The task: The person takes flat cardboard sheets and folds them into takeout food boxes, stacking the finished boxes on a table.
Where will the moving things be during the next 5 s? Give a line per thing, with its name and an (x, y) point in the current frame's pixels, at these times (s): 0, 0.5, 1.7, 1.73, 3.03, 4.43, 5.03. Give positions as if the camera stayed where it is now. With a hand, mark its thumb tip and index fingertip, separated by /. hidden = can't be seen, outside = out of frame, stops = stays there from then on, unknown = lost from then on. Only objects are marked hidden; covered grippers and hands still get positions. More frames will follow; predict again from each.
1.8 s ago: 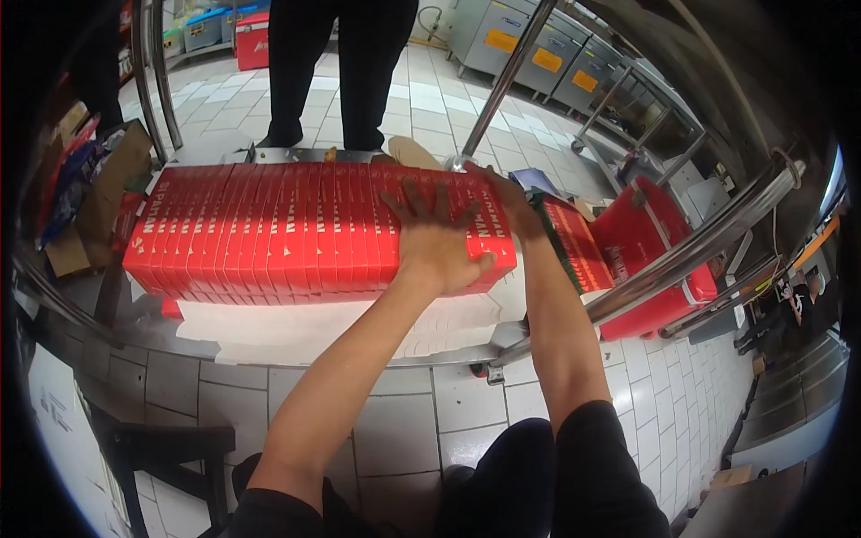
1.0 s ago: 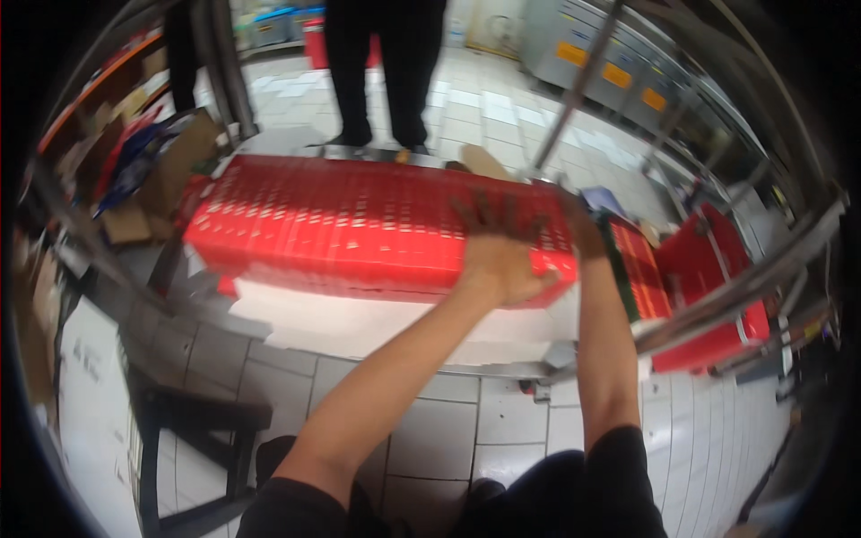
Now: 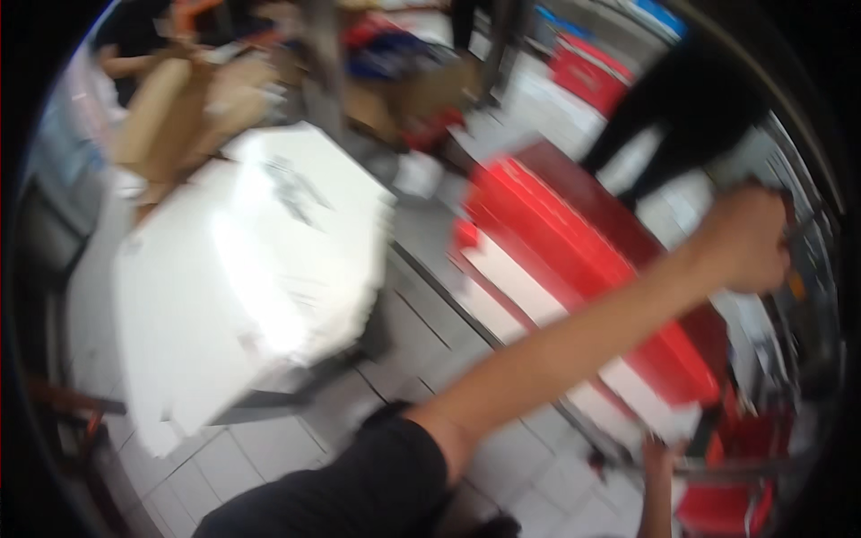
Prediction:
left hand: (774, 253)/(763, 245) (734, 174)/(724, 150) (751, 216)/(739, 201) (751, 218)/(739, 204) (691, 210)/(689, 191) (704, 233)/(706, 218) (725, 253)/(729, 238)
right hand: (688, 432)/(668, 422) (666, 410)/(643, 404) (642, 365)/(628, 356) (640, 364)/(627, 355) (602, 372)/(604, 359) (584, 355)/(583, 341) (590, 364)/(588, 352)

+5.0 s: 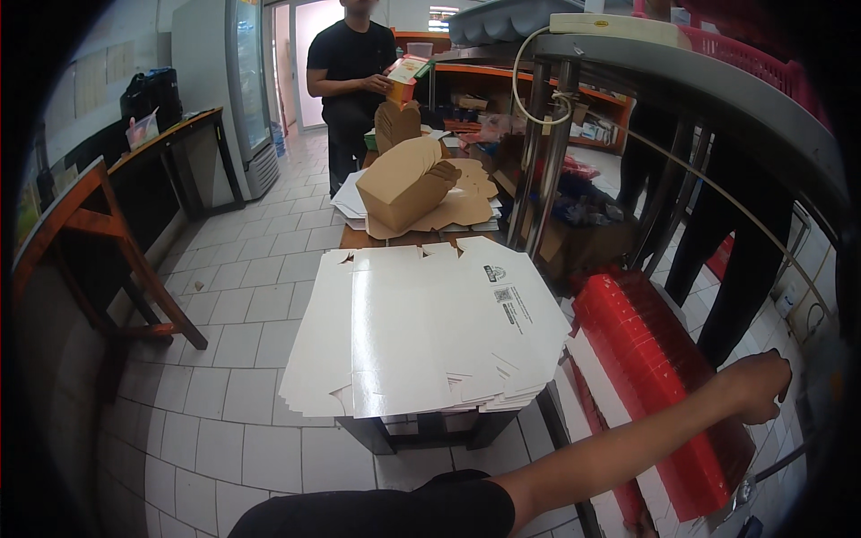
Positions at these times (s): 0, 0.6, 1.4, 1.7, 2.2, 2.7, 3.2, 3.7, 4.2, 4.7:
stack of nested red takeout boxes: (652, 377) (652, 377) (652, 377) (652, 377) (652, 377) (654, 403) (640, 382) (640, 378) (639, 373) (654, 385)
single white cardboard sheet: hidden hidden hidden hidden hidden (662, 299) (662, 299) (668, 295) (676, 274) (729, 278)
left hand: (764, 412)/(771, 401) (769, 400)/(775, 379) (773, 440)/(780, 422) (776, 405)/(782, 390) (698, 304)/(695, 290) (662, 343)/(658, 319) (672, 344)/(668, 322) unknown
right hand: (637, 510)/(639, 502) (613, 522)/(619, 513) (615, 526)/(622, 520) outside (779, 446)/(772, 444) (725, 359)/(722, 370) (681, 334)/(681, 351) (684, 321)/(679, 327) (705, 279)/(712, 276) (771, 268)/(789, 245)

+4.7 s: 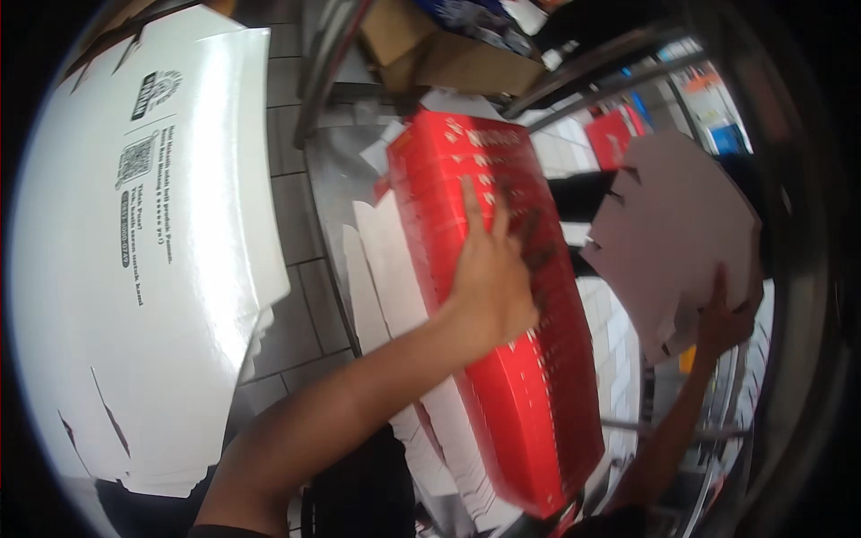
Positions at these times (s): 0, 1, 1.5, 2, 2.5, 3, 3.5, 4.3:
stack of nested red takeout boxes: (498, 303) (513, 391) (513, 391) (513, 391) (513, 391) (484, 311) (484, 315) (446, 347)
single white cardboard sheet: (675, 242) outside outside outside hidden hidden hidden hidden
left hand: (542, 286)/(549, 241) (602, 280)/(621, 274) (619, 453)/(626, 431) (615, 439)/(621, 415) (554, 150)/(542, 117) (371, 158)/(393, 165) (374, 139)/(405, 153) (277, 397)/(270, 374)
right hand: (721, 265)/(754, 266) outside unknown

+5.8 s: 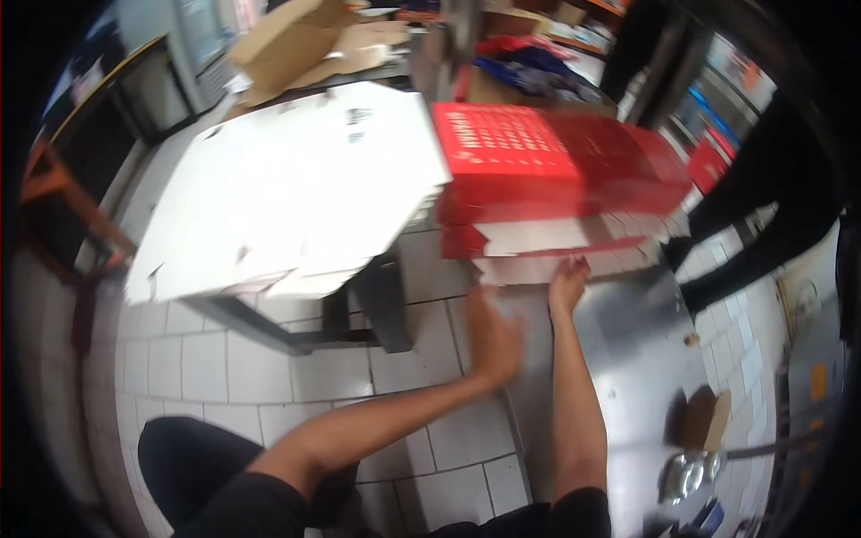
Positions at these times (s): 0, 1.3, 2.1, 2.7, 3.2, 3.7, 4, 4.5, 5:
stack of nested red takeout boxes: (558, 175) (593, 224) stops
stack of flat white box blanks: (289, 195) (700, 323) (652, 440) (652, 448) (645, 454) (582, 460) (567, 463) (574, 451) (560, 469)
left hand: (513, 315)/(493, 299) (421, 453)/(431, 414) (596, 381)/(600, 365) (582, 404)/(589, 378) (575, 418)/(560, 397) (616, 449)/(644, 422) (596, 461)/(622, 451) (629, 450)/(637, 444) (607, 464)/(620, 452)
right hand: (567, 255)/(576, 253) (787, 371)/(798, 339) (685, 499)/(742, 493) (640, 491)/(670, 484) (648, 501)/(666, 497) (602, 491)/(622, 489) (612, 497)/(641, 481) (625, 483)/(643, 463) (618, 483)/(628, 474)

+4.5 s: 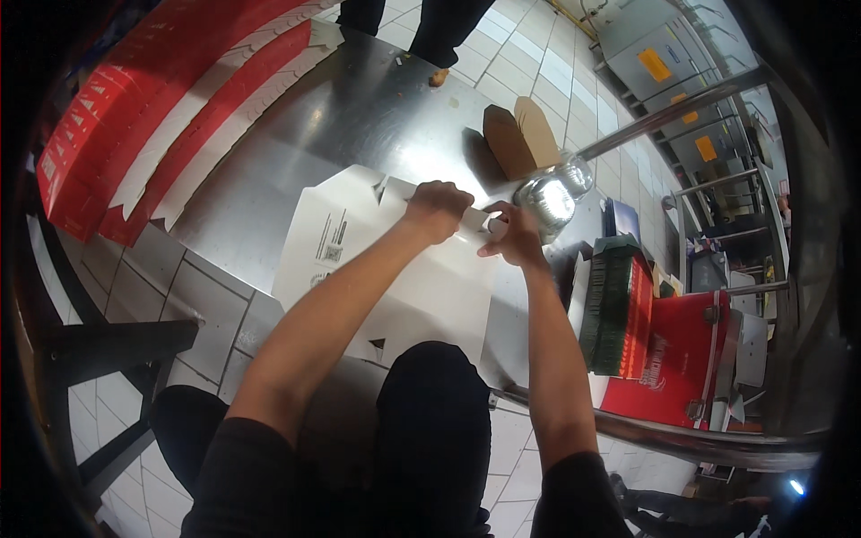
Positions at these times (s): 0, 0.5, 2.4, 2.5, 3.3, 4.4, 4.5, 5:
stack of flat white box blanks: (390, 276) (389, 304) (415, 294) (417, 296) (409, 311) (401, 290) (392, 289) (387, 296)
left hand: (455, 227)/(460, 216) (442, 259)/(444, 237) (414, 242)/(435, 230) (414, 246)/(439, 238) (419, 239)/(415, 231) (472, 252)/(483, 212) (461, 252)/(467, 220) (468, 254)/(466, 232)
right hand: (484, 259)/(487, 226) (475, 264)/(477, 249) (454, 257)/(462, 230) (458, 256)/(466, 232) (454, 286)/(445, 267) (497, 283)/(505, 239) (487, 281)/(490, 243) (490, 297)/(486, 273)

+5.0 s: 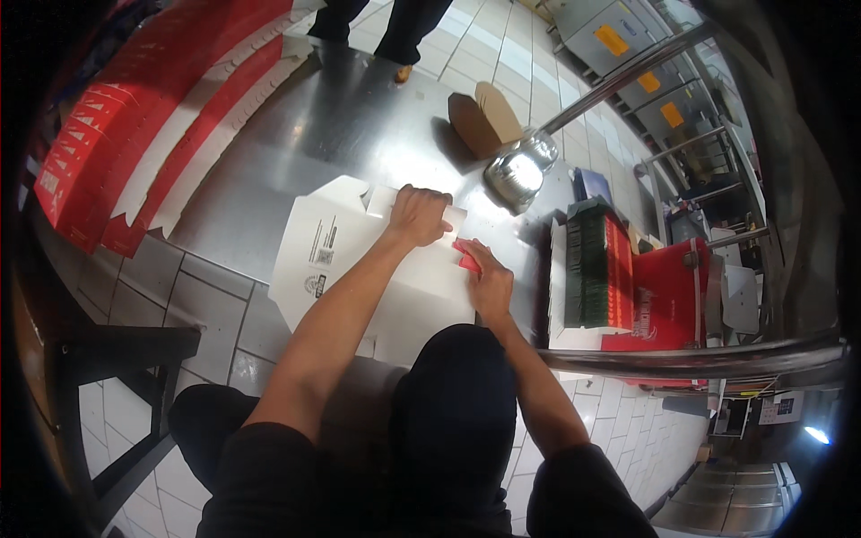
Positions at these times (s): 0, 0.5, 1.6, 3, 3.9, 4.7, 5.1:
stack of flat white box blanks: (377, 276) (386, 232) (417, 271) (420, 292) (434, 278) (458, 268) (469, 261)
left hand: (447, 228)/(443, 208) (330, 162)/(330, 165) (404, 229)/(406, 197) (339, 265)/(340, 198) (365, 236)/(354, 233) (375, 309)/(361, 268) (225, 464)/(211, 453)
right hand: (473, 264)/(466, 241) (450, 227)/(463, 222) (442, 224)/(435, 201) (409, 244)/(415, 233) (428, 236)/(452, 205) (428, 346)/(471, 292) (465, 318)/(460, 286)

